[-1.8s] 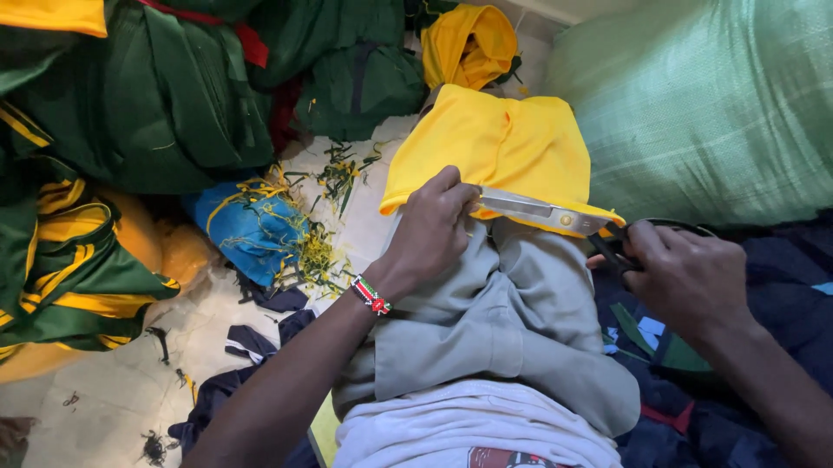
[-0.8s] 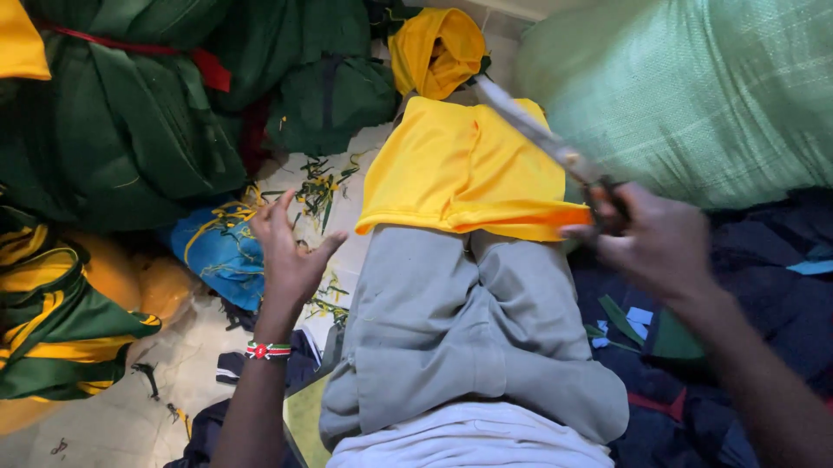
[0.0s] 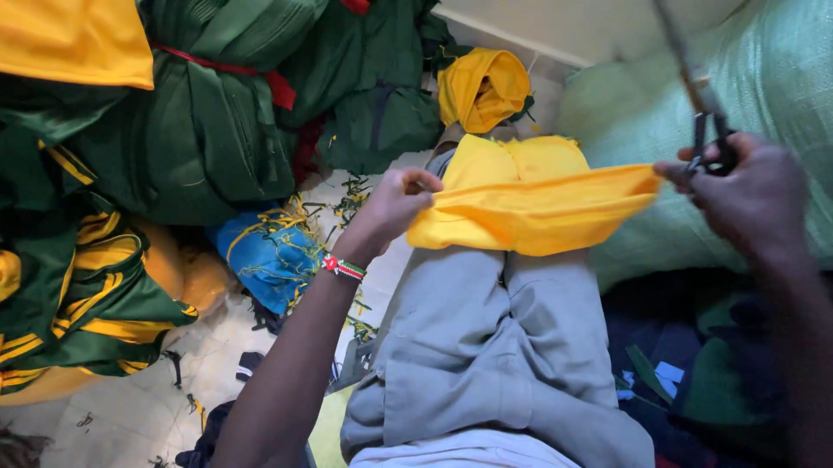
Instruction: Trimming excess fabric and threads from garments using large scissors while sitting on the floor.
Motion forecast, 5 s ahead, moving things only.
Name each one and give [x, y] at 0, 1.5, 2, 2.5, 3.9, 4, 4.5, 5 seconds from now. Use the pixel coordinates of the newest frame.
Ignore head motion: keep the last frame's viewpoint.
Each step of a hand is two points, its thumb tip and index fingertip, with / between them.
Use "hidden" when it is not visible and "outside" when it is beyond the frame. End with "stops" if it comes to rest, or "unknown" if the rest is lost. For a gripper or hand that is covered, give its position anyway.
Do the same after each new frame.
large metal scissors with black handles: [696, 88] [609, 226] [694, 247] [660, 242] [652, 264] [657, 268] [663, 270] [655, 259]
yellow shirt with green sleeves: [523, 198] [550, 258] [604, 264] [586, 244] [599, 234] [601, 235] [600, 242] [604, 247]
left hand: [428, 204]/[442, 198] [529, 230]/[540, 225] [529, 203]/[530, 195] [563, 203]/[572, 200] [574, 206]/[586, 201] [572, 203]/[584, 199] [564, 211]/[583, 198] [564, 217]/[584, 201]
right hand: [666, 175]/[701, 178] [591, 299]/[583, 285] [664, 314]/[679, 320] [641, 304]/[681, 320] [645, 330]/[689, 335] [653, 334]/[697, 338] [691, 340]/[728, 337] [705, 318]/[726, 316]

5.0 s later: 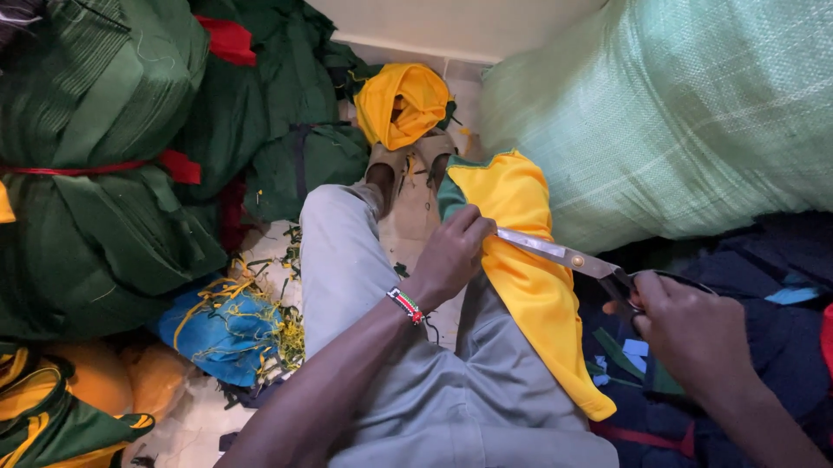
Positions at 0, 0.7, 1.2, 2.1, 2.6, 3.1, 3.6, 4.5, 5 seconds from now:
large metal scissors with black handles: [578, 260] [588, 261] [583, 262] [571, 257] [555, 240] [533, 238] [507, 207] [431, 162] [415, 179]
yellow shirt with green sleeves: [526, 263] [523, 260] [522, 263] [524, 262] [524, 264] [522, 265] [515, 251] [418, 251] [393, 246]
left hand: [478, 245]/[491, 228] [478, 233]/[483, 229] [472, 222]/[475, 223] [466, 214]/[469, 218] [469, 217]/[469, 219] [455, 213]/[459, 212] [461, 241]/[458, 206] [323, 269]/[320, 247] [339, 254]/[346, 244]
right hand: [636, 309]/[653, 302] [642, 321]/[657, 314] [612, 323]/[655, 314] [599, 321]/[641, 312] [585, 300]/[635, 275] [552, 297]/[604, 284] [509, 274]/[545, 259] [457, 231]/[471, 219] [435, 250]/[467, 215]

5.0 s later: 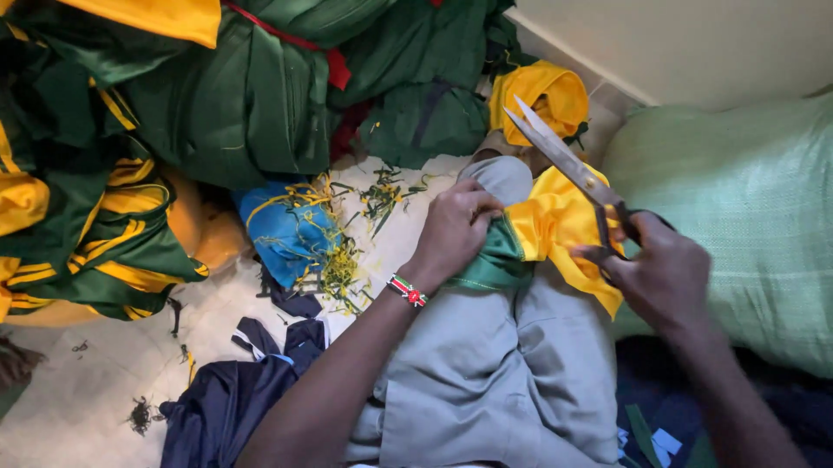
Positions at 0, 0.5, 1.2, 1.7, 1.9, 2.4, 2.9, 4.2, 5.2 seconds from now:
large metal scissors with black handles: [591, 185] [603, 239] [637, 173] [616, 269] [603, 228] [587, 185] [552, 190] [565, 213] [577, 266]
yellow shirt with green sleeves: [544, 234] [530, 235] [547, 223] [545, 250] [542, 252] [556, 234] [541, 239] [541, 238] [552, 233]
left hand: [489, 217]/[499, 211] [412, 196]/[422, 180] [476, 174]/[476, 168] [452, 256]/[455, 253] [477, 242]/[460, 256] [510, 185]/[530, 165] [464, 189]/[464, 176] [476, 230]/[469, 214] [460, 222]/[466, 220]
right hand: [575, 257]/[621, 241] [628, 311]/[666, 298] [614, 247]/[635, 248] [600, 342]/[608, 336] [588, 299]/[614, 307] [566, 243]/[586, 251] [562, 253]/[572, 245] [581, 272]/[605, 268] [621, 329]/[656, 317]

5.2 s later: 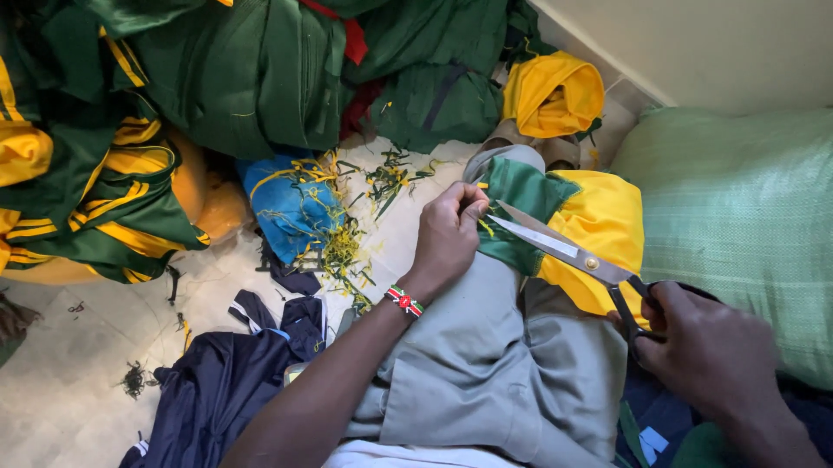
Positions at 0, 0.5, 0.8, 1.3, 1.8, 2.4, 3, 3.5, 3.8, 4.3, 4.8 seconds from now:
large metal scissors with black handles: [591, 263] [574, 251] [567, 250] [596, 257] [589, 258] [584, 268] [580, 257] [569, 262] [561, 256] [594, 230] [572, 166]
yellow shirt with green sleeves: [570, 226] [570, 223] [572, 226] [570, 225] [570, 226] [573, 229] [571, 227] [569, 227] [568, 226] [558, 231] [583, 213]
left hand: [478, 208]/[485, 206] [478, 207]/[483, 207] [475, 207]/[481, 206] [480, 225]/[481, 213] [490, 233]/[478, 223] [470, 215]/[476, 220] [465, 214]/[472, 213] [465, 216]/[473, 214] [466, 219]/[475, 216] [395, 221]/[386, 224] [527, 223]/[528, 217]
right hand: [632, 329]/[668, 320] [616, 305]/[649, 293] [603, 301]/[632, 298] [614, 320]/[663, 321] [610, 322]/[656, 318] [611, 331]/[662, 326] [600, 324]/[649, 314] [598, 331]/[643, 309] [605, 319]/[634, 305] [588, 301]/[635, 317] [533, 243]/[562, 252]

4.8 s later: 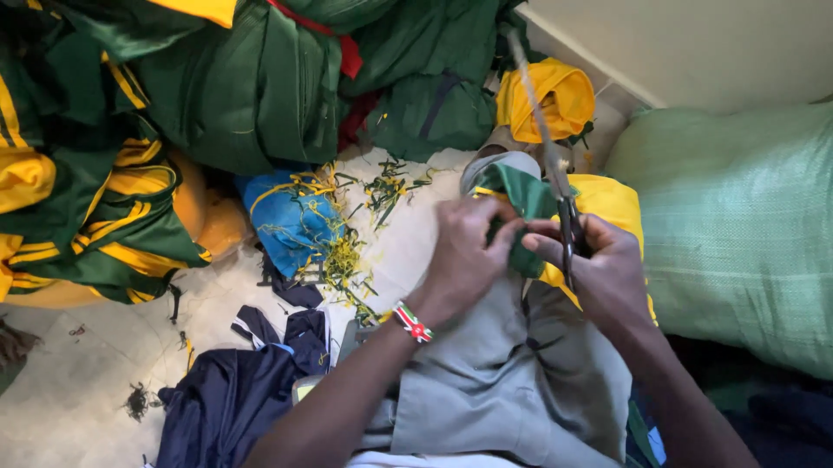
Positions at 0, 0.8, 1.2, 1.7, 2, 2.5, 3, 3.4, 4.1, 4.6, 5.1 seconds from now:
large metal scissors with black handles: [558, 169] [611, 154] [602, 157] [602, 159] [567, 159] [557, 168] [578, 202] [596, 280] [609, 287] [598, 289] [580, 273]
yellow shirt with green sleeves: [573, 214] [569, 238] [573, 235] [562, 242] [582, 225] [584, 230] [571, 245] [575, 238] stops
left hand: [518, 226]/[518, 221] [498, 199]/[515, 181] [548, 238]/[555, 218] [476, 167]/[438, 200] [522, 236]/[514, 218] [505, 229]/[502, 224] [490, 220]/[491, 219] [492, 217]/[492, 216] [508, 233]/[508, 228] [493, 223]/[496, 223] [486, 216]/[491, 219]
right hand: [525, 246]/[554, 254] [572, 234]/[593, 234] [561, 231]/[580, 232] [562, 232]/[578, 231] [539, 228]/[555, 230] [531, 234]/[543, 233] [582, 274]/[620, 274] [635, 353]/[663, 341] [624, 362]/[669, 356] [615, 362]/[660, 355] [608, 340]/[642, 332]

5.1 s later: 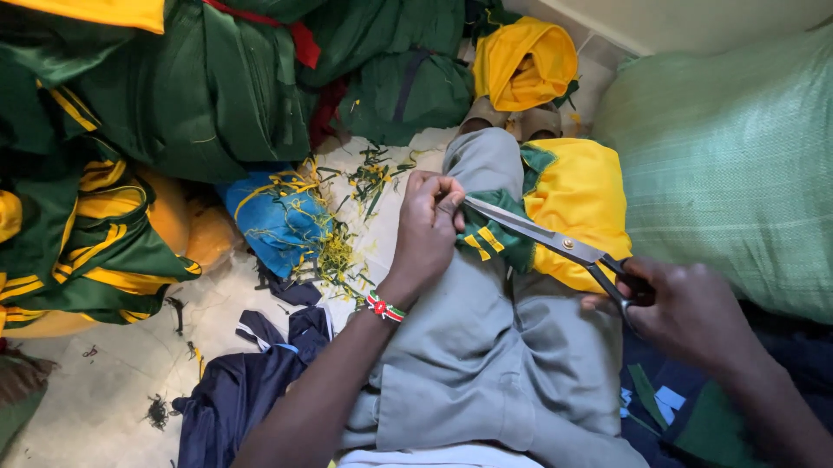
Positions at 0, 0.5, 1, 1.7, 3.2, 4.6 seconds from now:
large metal scissors with black handles: [568, 243] [584, 195] [563, 112] [593, 211] [559, 249] [564, 240]
yellow shirt with green sleeves: [557, 208] [550, 217] [551, 200] [552, 177] stops
left hand: [460, 197]/[465, 200] [428, 190]/[419, 176] [480, 200]/[502, 212] [505, 164]/[499, 119] [507, 231]/[498, 163] [516, 230]/[504, 175]
right hand: [601, 309]/[636, 297] [583, 263]/[616, 266] [525, 203]/[555, 203] [581, 287]/[605, 284] [561, 357]/[614, 318] [558, 339]/[615, 312]

